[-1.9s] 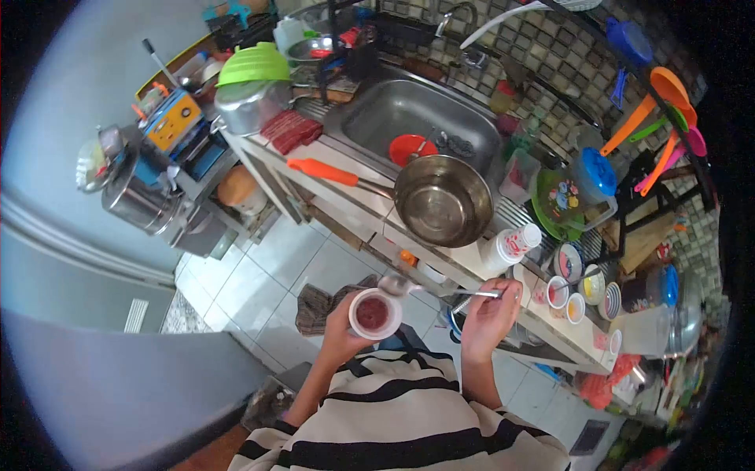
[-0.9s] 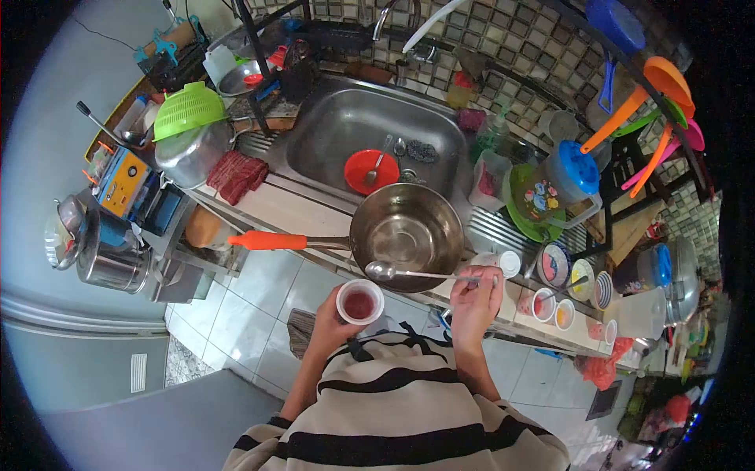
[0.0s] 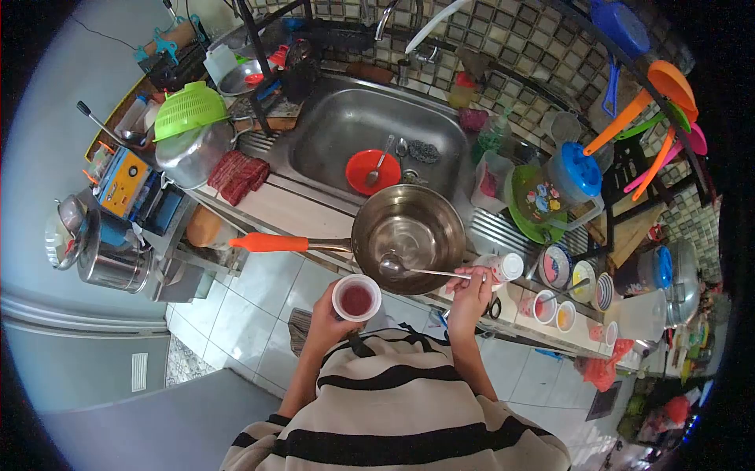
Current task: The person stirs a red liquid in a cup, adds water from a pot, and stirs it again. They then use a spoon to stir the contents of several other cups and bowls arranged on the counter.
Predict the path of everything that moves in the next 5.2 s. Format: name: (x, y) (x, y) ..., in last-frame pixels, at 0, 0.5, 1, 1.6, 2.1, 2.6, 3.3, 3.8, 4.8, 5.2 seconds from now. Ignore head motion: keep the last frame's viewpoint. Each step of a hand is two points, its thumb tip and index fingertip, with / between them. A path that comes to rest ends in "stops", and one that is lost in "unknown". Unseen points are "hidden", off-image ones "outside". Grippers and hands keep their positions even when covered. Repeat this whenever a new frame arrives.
white plastic cup of dark red liquid: (356, 299) (362, 302) (360, 300) (360, 300) (362, 300) (361, 302) (359, 303) (353, 306) (391, 345) (450, 366)
long-handled metal spoon: (425, 271) (411, 293) (445, 267) (422, 273) (444, 270) (422, 275) (439, 271) (420, 275) hidden hidden
left hand: (368, 318)/(356, 282) (376, 321)/(360, 282) (372, 318)/(358, 282) (369, 319)/(358, 282) (372, 318)/(360, 283) (370, 320)/(357, 284) (374, 323)/(356, 286) (364, 323)/(351, 288) (398, 368)/(401, 328) (455, 388)/(465, 352)
right hand: (480, 269)/(470, 272) (482, 289)/(468, 291) (487, 277)/(479, 276) (492, 276)/(481, 278) (502, 283)/(490, 282) (481, 271)/(471, 273) (505, 281)/(492, 281) (479, 272)/(470, 274) (412, 378)/(410, 374) (478, 398)/(483, 395)

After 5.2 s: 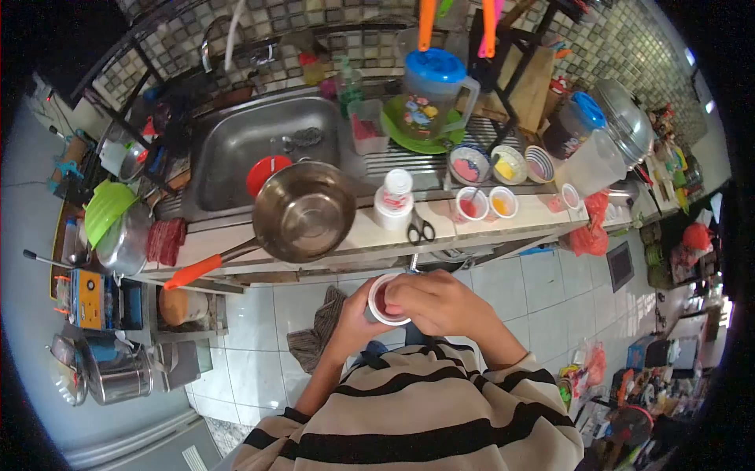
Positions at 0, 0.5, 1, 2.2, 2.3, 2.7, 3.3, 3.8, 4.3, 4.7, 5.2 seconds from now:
white plastic cup of dark red liquid: (385, 300) (521, 234) (541, 209) (531, 204) stops
left hand: (404, 319)/(391, 280) (531, 255)/(524, 222) (551, 221)/(539, 198) (541, 216)/(529, 194) stops
right hand: (399, 313)/(397, 306) (559, 238)/(562, 230) (569, 203)/(570, 196) (562, 196)/(562, 191) (560, 192)/(560, 186) (561, 195)/(561, 190) (563, 194)/(561, 190) (563, 187)/(562, 183) stops

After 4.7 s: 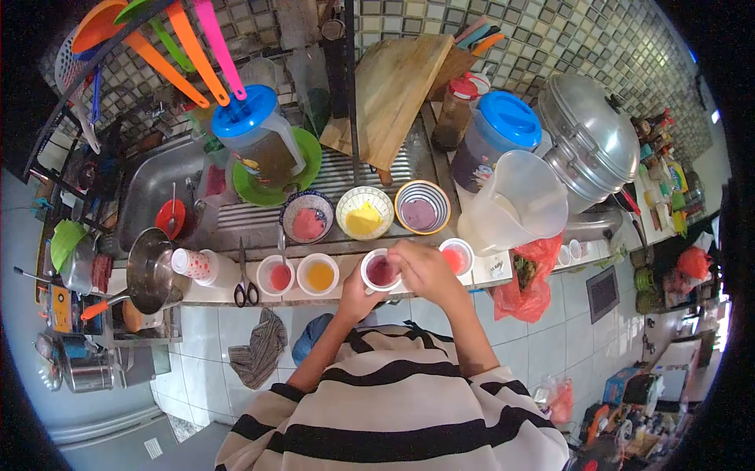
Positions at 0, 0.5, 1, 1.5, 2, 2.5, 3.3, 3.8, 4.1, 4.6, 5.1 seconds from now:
white plastic cup of dark red liquid: (380, 271) (380, 272) (377, 275) (376, 276) (378, 276) (380, 277) (403, 275) (414, 271) (419, 268) stops
long-handled metal spoon: (387, 266) (387, 267) (386, 267) (386, 267) (386, 267) (386, 269) (406, 266) (420, 265) (436, 264) (463, 265) (424, 268)
right hand: (395, 262)/(395, 258) (395, 264)/(394, 259) (389, 274)/(389, 268) (387, 276)/(385, 270) (390, 265)/(388, 260) (391, 266)/(388, 261) (414, 265)/(414, 266) (429, 267)/(428, 265) (461, 270)/(454, 269) (534, 282)/(519, 279) (496, 283)/(479, 279)

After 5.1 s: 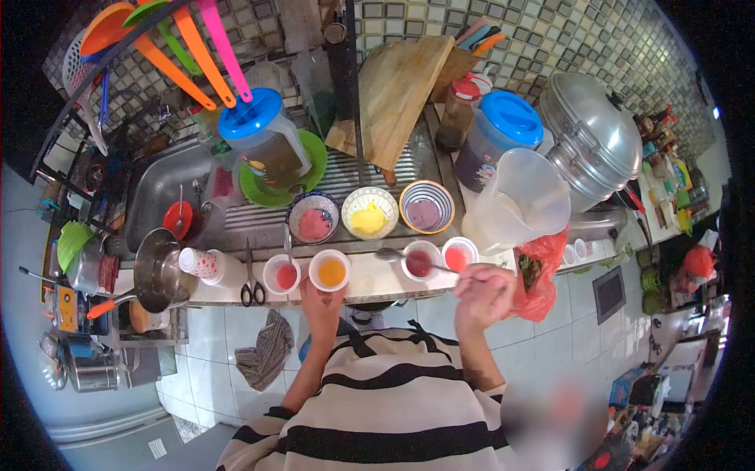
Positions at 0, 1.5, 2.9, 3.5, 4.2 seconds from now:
long-handled metal spoon: (427, 264) hidden (383, 262) (383, 262) hidden
white plastic cup of yellow liquid: (329, 272) (371, 271) (376, 266) stops
left hand: (344, 285)/(320, 269) (386, 283)/(372, 260) stops
right hand: (498, 278)/(482, 275) (372, 267)/(370, 262) (381, 257)/(382, 255) (379, 253)/(382, 254) (379, 260)/(381, 259)

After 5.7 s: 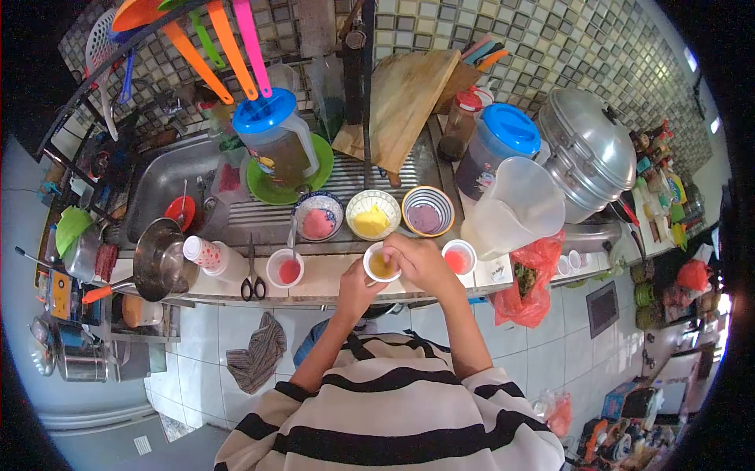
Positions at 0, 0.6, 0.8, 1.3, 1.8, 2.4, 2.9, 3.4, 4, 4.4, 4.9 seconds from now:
long-handled metal spoon: (388, 261) (410, 268) (420, 266) (422, 264) (411, 265) (402, 264) (398, 238) (404, 224) stops
white plastic cup of pinkish-red liquid: (285, 268) (285, 268) (285, 268) (284, 267) (308, 262) (324, 253) (331, 255) (329, 252) stops
short metal spoon: (291, 241) (291, 241) (291, 241) (290, 238) (321, 232) (337, 230) (350, 231) (349, 220) (327, 231) hidden hidden
left hand: (389, 280)/(374, 258) (378, 292)/(361, 261) (343, 305)/(326, 285) (310, 282)/(277, 270) (326, 277)/(306, 263) (338, 276)/(318, 258) (355, 276)/(329, 256) (354, 269)/(331, 252) (355, 267)/(331, 247) (354, 268)/(334, 249) (353, 267)/(336, 252)
right hand: (389, 254)/(388, 251) (436, 274)/(429, 274) (477, 282)/(464, 278) (478, 277)/(467, 273) (468, 285)/(459, 280) (433, 272)/(427, 272) (413, 210)/(418, 197) (347, 245)/(365, 211) (339, 249)/(338, 244) (335, 259)/(327, 248) (338, 258)/(327, 246)

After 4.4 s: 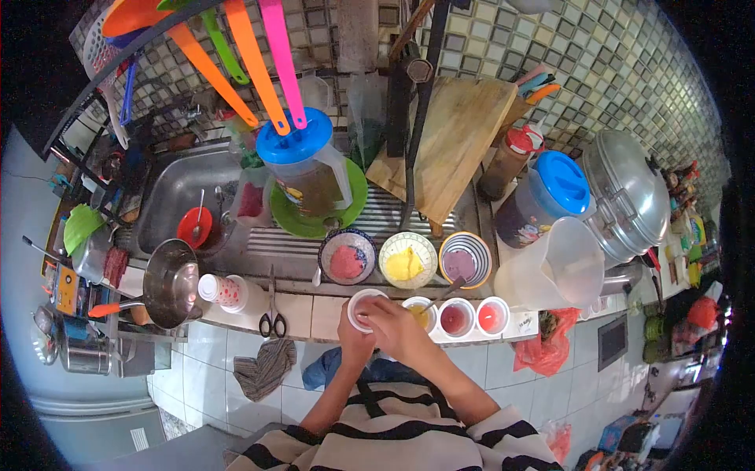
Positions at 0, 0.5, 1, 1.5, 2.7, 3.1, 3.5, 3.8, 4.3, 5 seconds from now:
right hand: (370, 321)/(362, 310) (373, 321)/(363, 308) (374, 322)/(362, 311) (372, 330)/(357, 319) (389, 322)/(377, 316) (388, 322)/(380, 315) (393, 330)/(383, 325) stops

